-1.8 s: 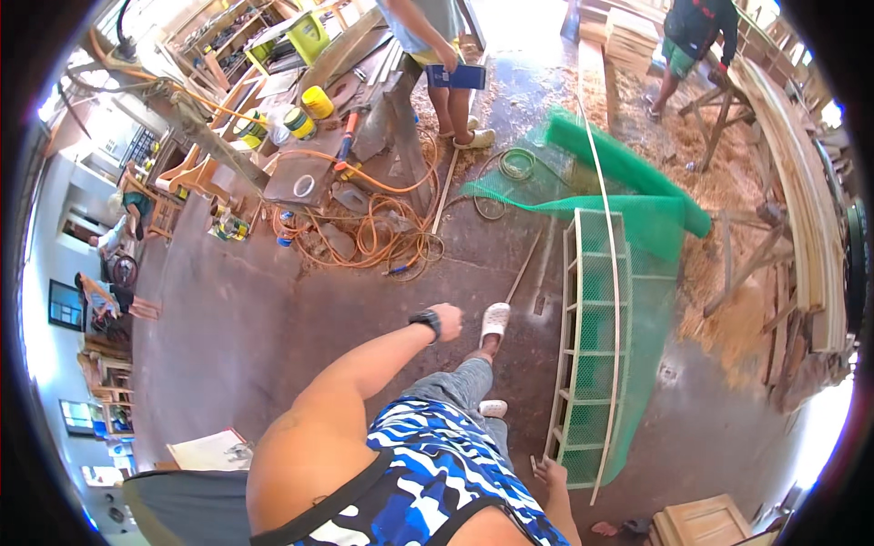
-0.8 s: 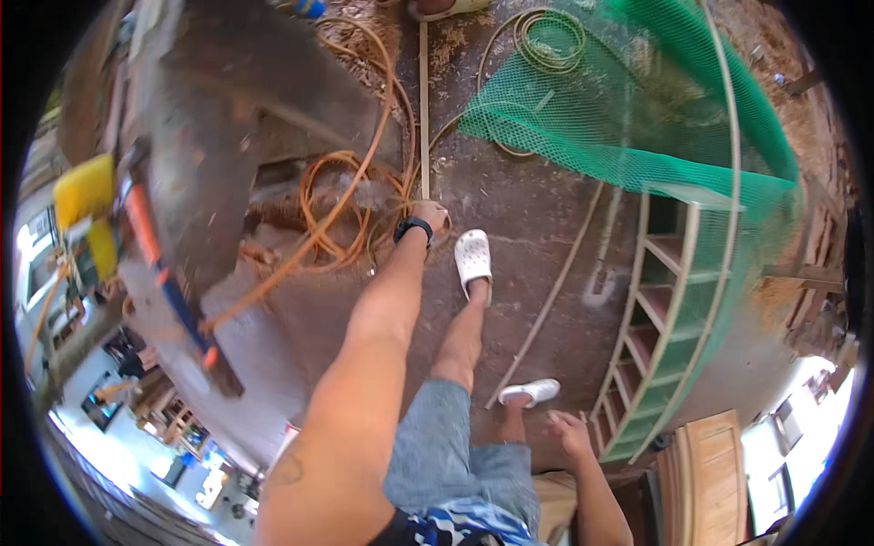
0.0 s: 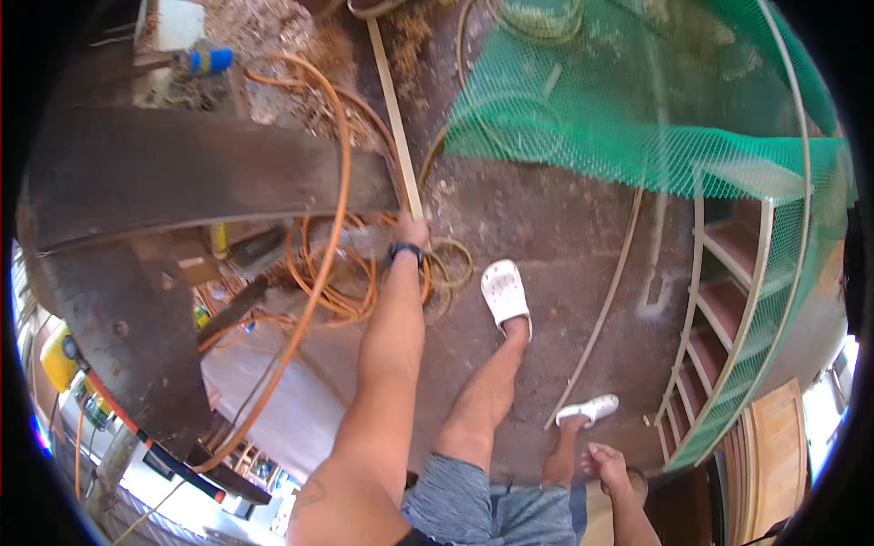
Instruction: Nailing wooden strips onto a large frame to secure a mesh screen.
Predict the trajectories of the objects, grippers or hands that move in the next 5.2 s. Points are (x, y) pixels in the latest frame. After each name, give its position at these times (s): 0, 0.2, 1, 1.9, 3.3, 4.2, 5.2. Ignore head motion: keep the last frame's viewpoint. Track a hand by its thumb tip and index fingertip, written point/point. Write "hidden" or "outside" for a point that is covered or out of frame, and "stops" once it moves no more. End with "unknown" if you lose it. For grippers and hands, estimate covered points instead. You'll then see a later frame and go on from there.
long pale wooden strip: (393, 116) (429, 110) (419, 107) (406, 95) (606, 540) outside outside
left hand: (467, 226)/(460, 226) (463, 225)/(459, 229) (451, 224)/(441, 232) (434, 226)/(435, 235) outside (583, 540)/(581, 536) outside
right hand: (608, 458)/(603, 457) (607, 447)/(602, 446) (611, 454)/(607, 452) (620, 464)/(617, 458) outside/(606, 544) outside outside

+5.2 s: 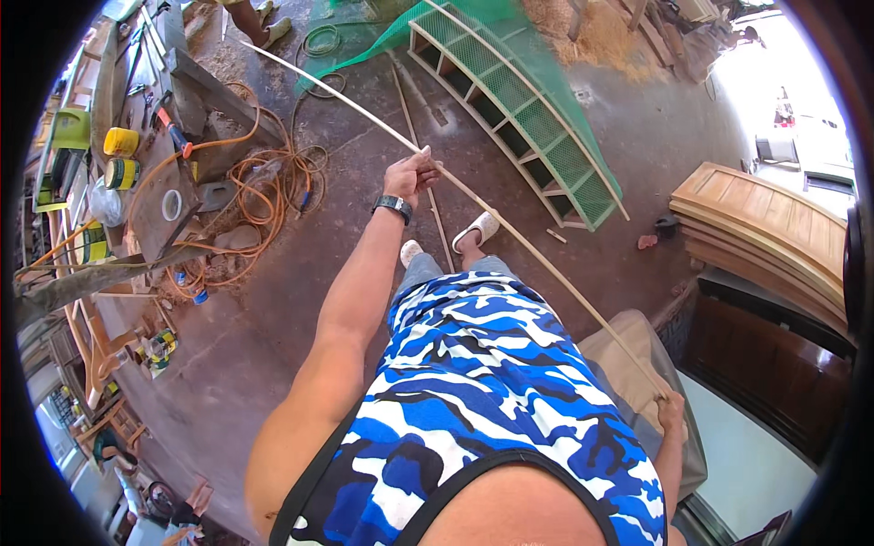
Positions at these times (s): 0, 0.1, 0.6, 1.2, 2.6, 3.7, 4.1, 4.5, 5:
long pale wooden strip: (455, 180) (450, 182) (465, 185) (495, 197) (518, 106) (476, 109) (468, 88) (429, 36) (429, 36)
left hand: (427, 149)/(430, 157) (417, 148)/(421, 156) (444, 155)/(440, 159) (466, 144)/(462, 145) (530, 107)/(530, 112) (516, 200)/(505, 202) (483, 196)/(473, 201) (395, 160)/(386, 170) (288, 216)/(288, 224)
right hand: (655, 397)/(659, 385) (659, 404)/(662, 394) (652, 428)/(654, 416) (631, 460)/(620, 442) (625, 278)/(629, 277) (580, 234)/(589, 222) (577, 217)/(577, 215) (533, 200)/(533, 200) (491, 138)/(493, 142)

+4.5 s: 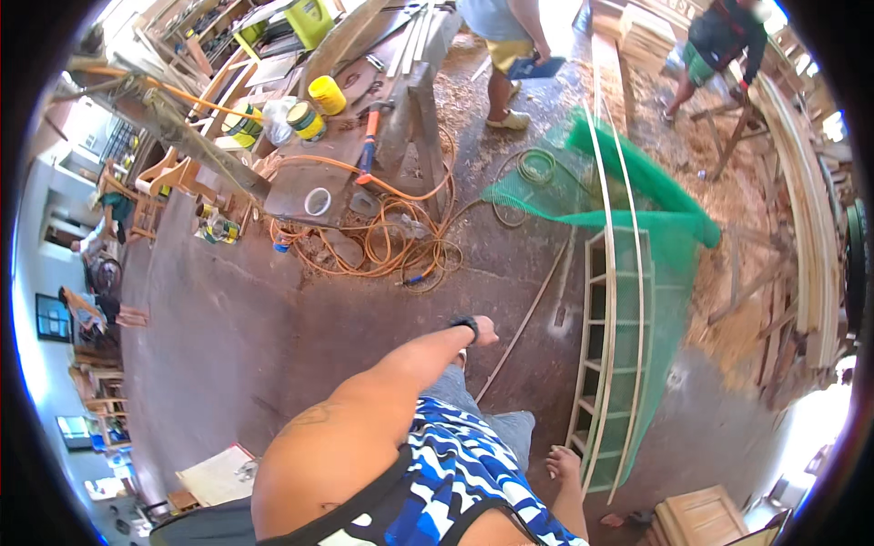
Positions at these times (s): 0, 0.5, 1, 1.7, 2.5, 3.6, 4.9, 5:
orange and blue claw hammer: (370, 141) (370, 141) (370, 141) (385, 123) (528, 315) (458, 523) (547, 473) (549, 467)
small white plastic cup of nails: (318, 202) (318, 202) (318, 202) (318, 202) (325, 193) (502, 254) (614, 459) (614, 456)
left hand: (499, 341)/(487, 338) (396, 294)/(391, 296) (429, 246)/(420, 239) (391, 163)/(383, 163) (353, 206)/(335, 196) (510, 268)/(511, 231) (601, 464)/(626, 450) (603, 462)/(629, 448)
right hand: (555, 450)/(557, 448) (573, 389)/(573, 390) (602, 301)/(600, 301) (608, 327)/(608, 325) (556, 308)/(547, 315) (458, 495)/(450, 503) (528, 470)/(529, 469) (532, 465)/(533, 463)

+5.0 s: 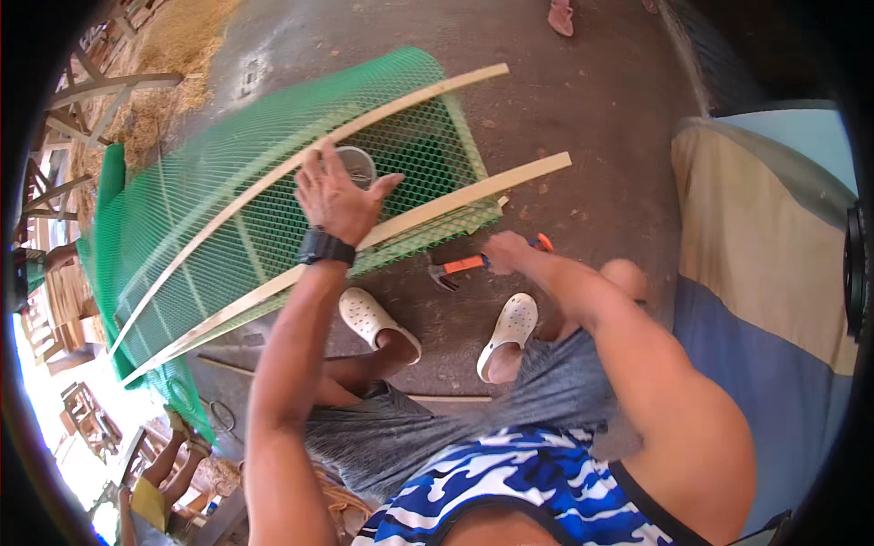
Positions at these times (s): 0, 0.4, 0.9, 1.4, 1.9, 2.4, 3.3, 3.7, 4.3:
long pale wooden strip: (289, 277) (289, 277) (329, 266) (251, 317) (229, 326) (273, 283) (334, 270) (350, 265) (357, 260)
left hand: (400, 175)/(329, 135) (363, 248)/(342, 215) (330, 260)/(326, 241) (330, 252)/(332, 231) (300, 260)/(298, 247) (261, 283)/(253, 267) (431, 232)/(434, 203) (459, 217)/(463, 197) (461, 218)/(464, 197)
right hand: (500, 263)/(498, 257) (531, 217)/(526, 211) (592, 157)/(581, 146) (593, 162)/(583, 136) (561, 155)/(551, 132) (498, 196)/(487, 175) (495, 222)/(491, 226) (490, 214)/(481, 218) (491, 214)/(481, 216)

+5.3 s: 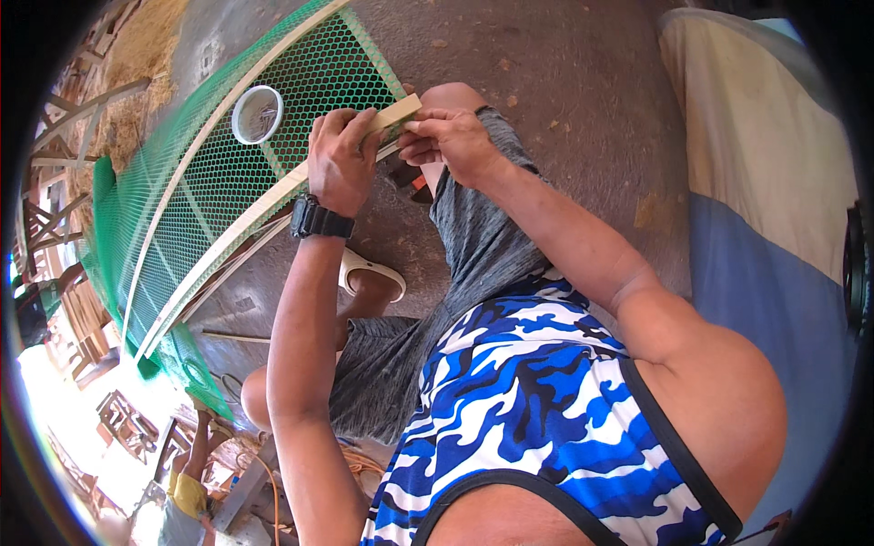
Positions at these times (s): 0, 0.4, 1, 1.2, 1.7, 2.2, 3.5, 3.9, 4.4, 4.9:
long pale wooden strip: (259, 212) (256, 214) (254, 217) (252, 217) (215, 248) (209, 254) (248, 217) stops
orange and blue claw hammer: (419, 182) (419, 182) (419, 182) (419, 182) (419, 182) (419, 182) (419, 182) (419, 182) (419, 182) (451, 157)
left hand: (378, 132)/(373, 111) (381, 136)/(377, 113) (383, 135)/(380, 110) (385, 135)/(381, 109) (298, 115)/(283, 104) (278, 110)/(271, 114) (385, 103)/(381, 91) (389, 103)/(385, 98) (374, 103)/(368, 101) (374, 101)/(370, 88)
right hand: (414, 121)/(401, 126) (435, 112)/(427, 111) (432, 105)/(419, 96) (432, 106)/(420, 98) (439, 108)/(428, 97) (444, 104)/(431, 93) (428, 105)/(418, 99) (430, 106)/(418, 98) (463, 135)/(455, 125) (422, 179)/(419, 169)

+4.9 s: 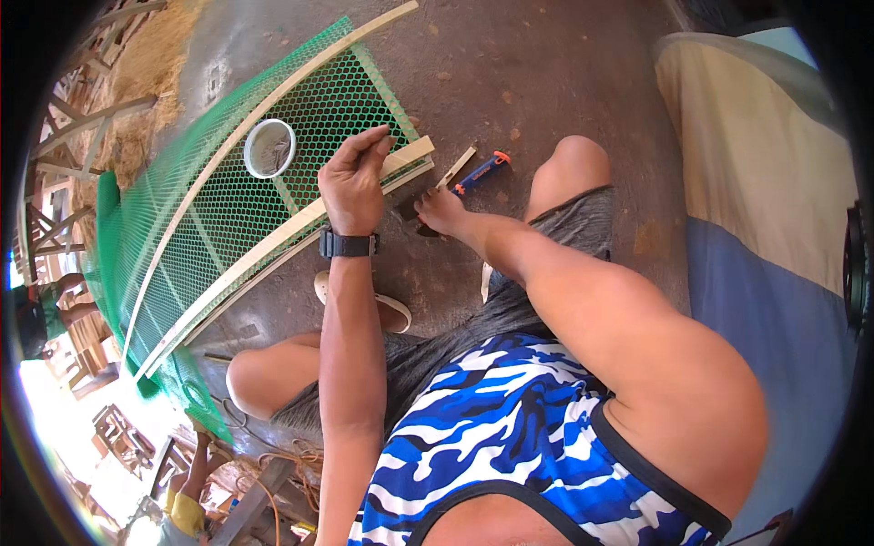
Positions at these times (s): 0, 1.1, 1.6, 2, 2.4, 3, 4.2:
orange and blue claw hammer: (456, 190) (565, 120) (526, 166) (510, 185) (509, 186) (498, 154) (489, 152)
small metal nail: (391, 131) (408, 139) (412, 140) (413, 141) (413, 139) hidden hidden
left hand: (387, 139)/(383, 126) (404, 142)/(403, 136) (408, 142)/(408, 137) (411, 147)/(413, 141) (411, 147)/(411, 142) (410, 155)/(409, 137) (409, 161)/(405, 140)
right hand: (427, 211)/(425, 201) (559, 151)/(547, 138) (523, 209)/(527, 197) (511, 213)/(526, 198) (514, 210)/(528, 196) (497, 181)/(502, 170) (477, 173)/(482, 170)

